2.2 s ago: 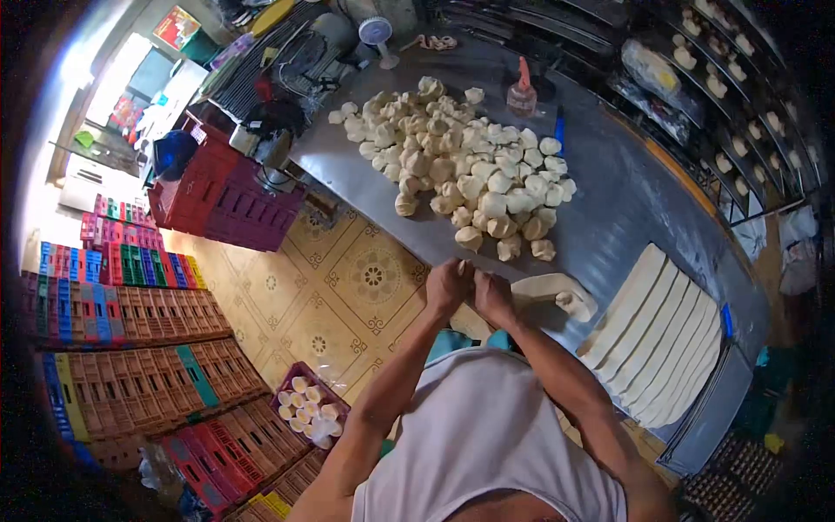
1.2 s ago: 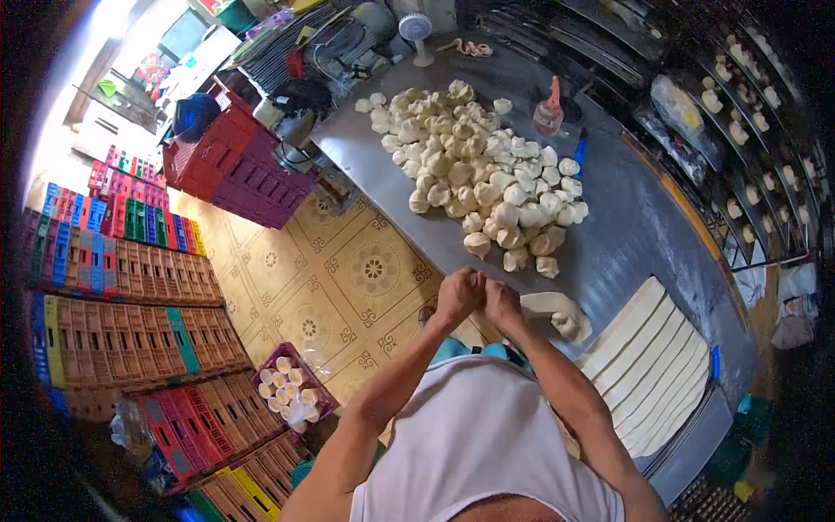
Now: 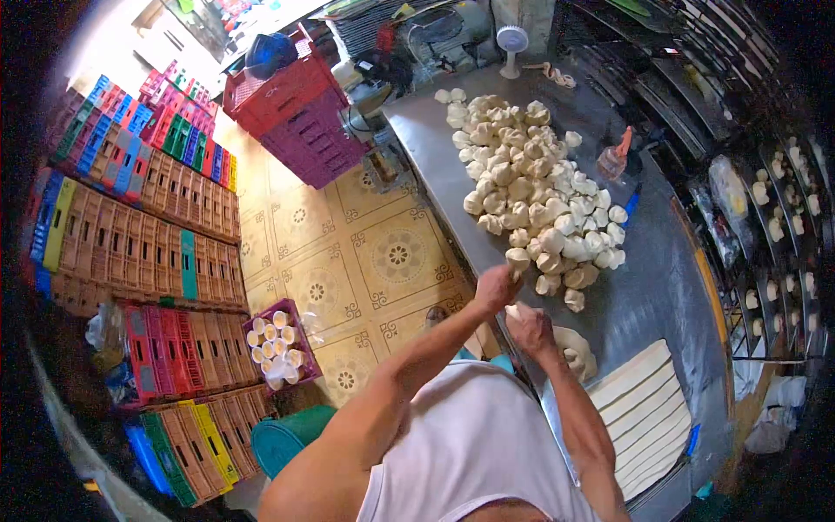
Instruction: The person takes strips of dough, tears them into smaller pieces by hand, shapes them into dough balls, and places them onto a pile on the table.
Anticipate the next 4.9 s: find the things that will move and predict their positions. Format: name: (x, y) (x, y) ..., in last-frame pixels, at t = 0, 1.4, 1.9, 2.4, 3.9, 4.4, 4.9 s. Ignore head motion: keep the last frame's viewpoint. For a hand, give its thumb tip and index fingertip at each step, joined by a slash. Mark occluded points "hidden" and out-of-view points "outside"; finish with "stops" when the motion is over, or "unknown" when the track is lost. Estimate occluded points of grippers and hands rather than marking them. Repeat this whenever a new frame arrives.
long dough strip: (569, 345) (581, 359) (578, 357) (573, 350) (547, 283) (533, 323) (541, 319)
left hand: (520, 279)/(512, 275) (537, 291)/(541, 264) (544, 318)/(542, 314) (545, 271)/(539, 259) (536, 262)/(536, 233) (540, 311)/(538, 306) (547, 300)/(541, 294)
right hand: (510, 316)/(517, 317) (539, 299)/(547, 283) (542, 326)/(553, 312) (531, 318)/(536, 313) (522, 308)/(536, 293) (527, 334)/(552, 297) (532, 323)/(540, 321)

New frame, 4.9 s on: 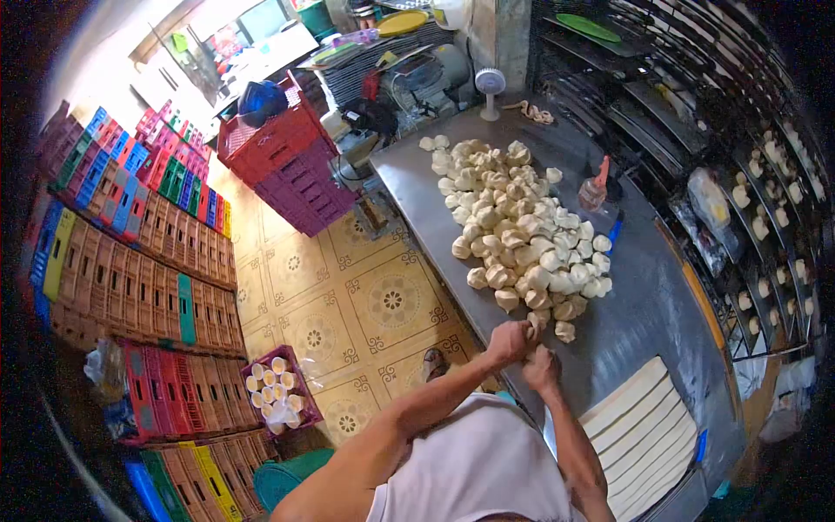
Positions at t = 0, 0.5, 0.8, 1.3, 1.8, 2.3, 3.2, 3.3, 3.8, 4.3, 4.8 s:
long dough strip: (532, 352) (527, 361) (532, 359) (529, 369) (543, 320) (539, 361) hidden hidden hidden hidden hidden
long dough strip: (626, 391) (626, 391) (626, 391) (626, 391) (626, 391) (626, 391) (626, 391) (626, 391) (644, 408) (650, 416) (591, 389)
left hand: (537, 334)/(530, 329) (527, 347)/(529, 319) (538, 349)/(530, 349) (532, 349)/(523, 352) (540, 295)/(538, 256) (547, 350)/(537, 353) (522, 374)/(526, 371) (531, 394)/(536, 390) (602, 408)/(598, 402) (625, 393)/(634, 381) (531, 378)/(549, 352)
right hand: (525, 357)/(532, 355) (522, 359)/(535, 334) (520, 368)/(542, 334) (516, 371)/(525, 372) (522, 341)/(538, 316) (527, 371)/(542, 347) (536, 376)/(552, 371) (540, 396)/(562, 387) (634, 464)/(647, 452) (598, 429)/(625, 431) (581, 415)/(595, 412)

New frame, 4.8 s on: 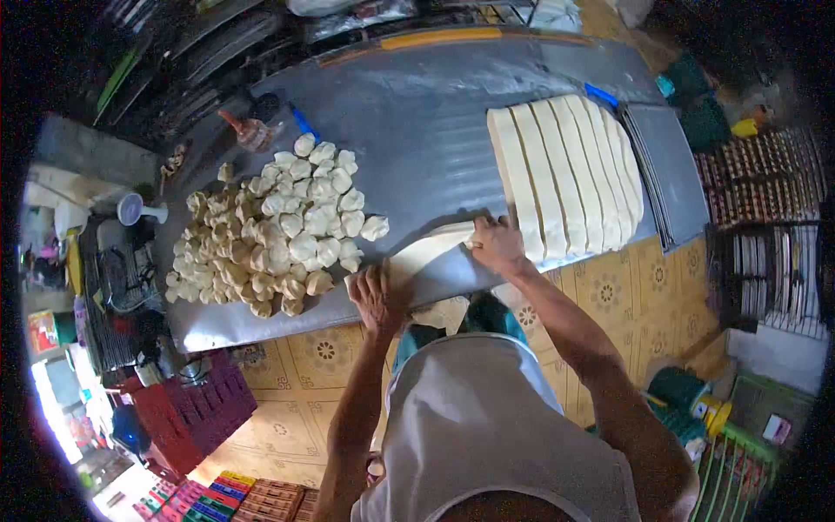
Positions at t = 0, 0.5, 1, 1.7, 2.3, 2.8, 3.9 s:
long dough strip: (437, 244) (502, 220) (476, 210) (479, 248) (466, 259) (463, 270) (433, 280)
left hand: (407, 292)/(382, 265) (470, 280)/(454, 255) (408, 205)/(381, 187) (426, 276)/(417, 267) (434, 280)/(417, 268) (430, 278)/(417, 264) (508, 227)/(485, 207)
right hand: (477, 245)/(481, 226) (524, 216)/(508, 190) (435, 212)/(435, 180) (530, 137)/(458, 155) (497, 159)/(437, 181) (495, 154)/(417, 168) (546, 135)/(454, 135)

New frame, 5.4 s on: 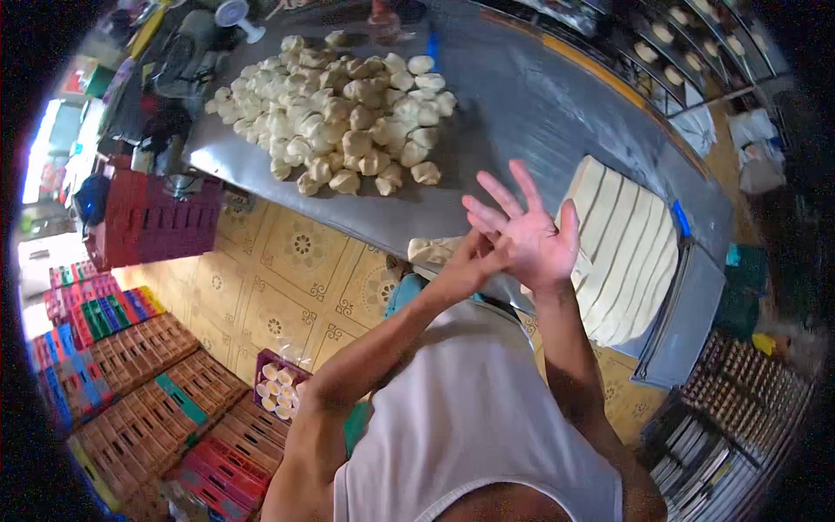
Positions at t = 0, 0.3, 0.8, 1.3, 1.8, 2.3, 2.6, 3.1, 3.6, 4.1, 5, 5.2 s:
long dough strip: (441, 251) (488, 251) (540, 265) (545, 265) (550, 265) (551, 268) (558, 275) (559, 270) (559, 275) (562, 274) (559, 281) (554, 276)
small dough ball: hidden hidden hidden hidden (456, 193) (461, 124) stops
left hand: (506, 247)/(504, 234) (432, 264)/(426, 237) (453, 240)/(451, 230) (461, 227)/(451, 232) (454, 208)/(446, 185) (468, 223)/(460, 225) (455, 192)/(444, 193) (483, 245)/(481, 234) (468, 200)/(455, 198) (486, 244)/(486, 229) (467, 182)/(446, 153) (492, 236)/(491, 214)
right hand: (573, 195)/(510, 164) (490, 252)/(495, 220) (451, 258)/(456, 239) (452, 251)/(458, 241) (463, 230)/(466, 200) (461, 248)/(468, 236) (458, 257)/(465, 247) (480, 254)/(483, 228) (472, 252)/(480, 247) (499, 258)/(499, 234) (481, 230)/(487, 223) (481, 251)/(482, 225)

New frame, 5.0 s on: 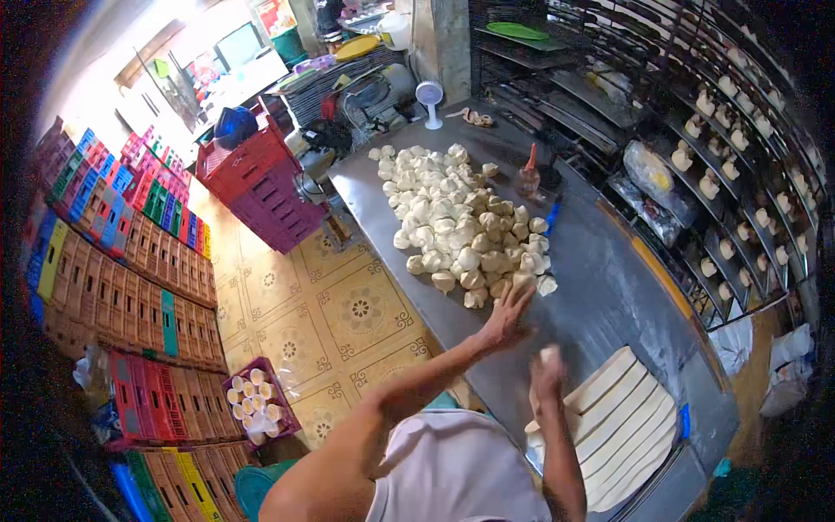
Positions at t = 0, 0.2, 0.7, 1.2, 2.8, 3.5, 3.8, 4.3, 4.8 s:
long dough strip: (564, 418) (559, 421) (556, 422) (538, 418) (532, 419) (529, 394) (524, 395) (517, 382) (519, 388)
left hand: (533, 323)/(530, 297) (526, 377)/(533, 361) (538, 378)/(534, 376) (535, 319)/(532, 294) (513, 361)/(518, 348) (525, 350)/(518, 351) (517, 345)/(511, 348) (516, 354)/(521, 334) (528, 354)/(520, 359)
right hand: (526, 360)/(532, 358) (516, 377)/(526, 360) (522, 379)/(531, 368) (521, 363)/(528, 360) (508, 367)/(514, 342) (515, 367)/(522, 356) (511, 371)/(517, 370) (504, 365)/(513, 350) (513, 370)/(526, 349)

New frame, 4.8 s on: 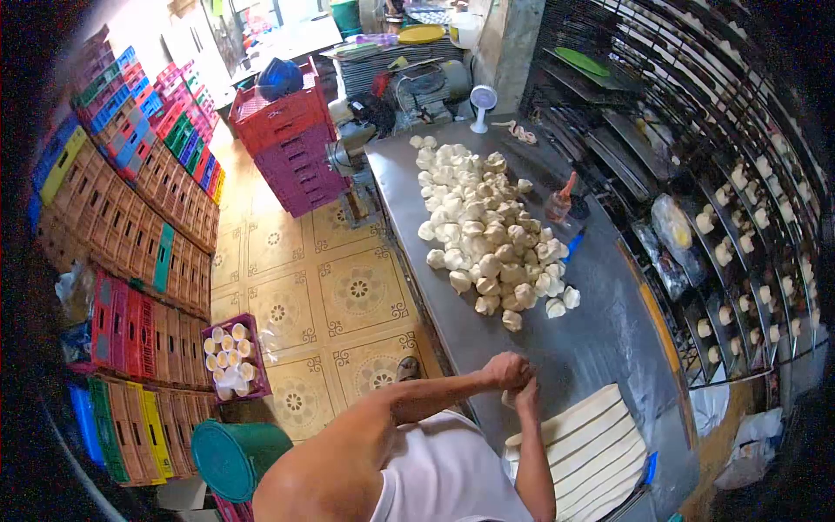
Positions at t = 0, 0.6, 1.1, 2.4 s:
long dough strip: (513, 401) (510, 371) (508, 386) (510, 333)
left hand: (529, 370)/(519, 372) (537, 332)/(532, 316) (508, 383)/(513, 383) (526, 295)/(527, 270)
right hand: (511, 381)/(526, 364) (510, 375)/(512, 365) (505, 390)/(516, 373) (492, 321)/(502, 319)

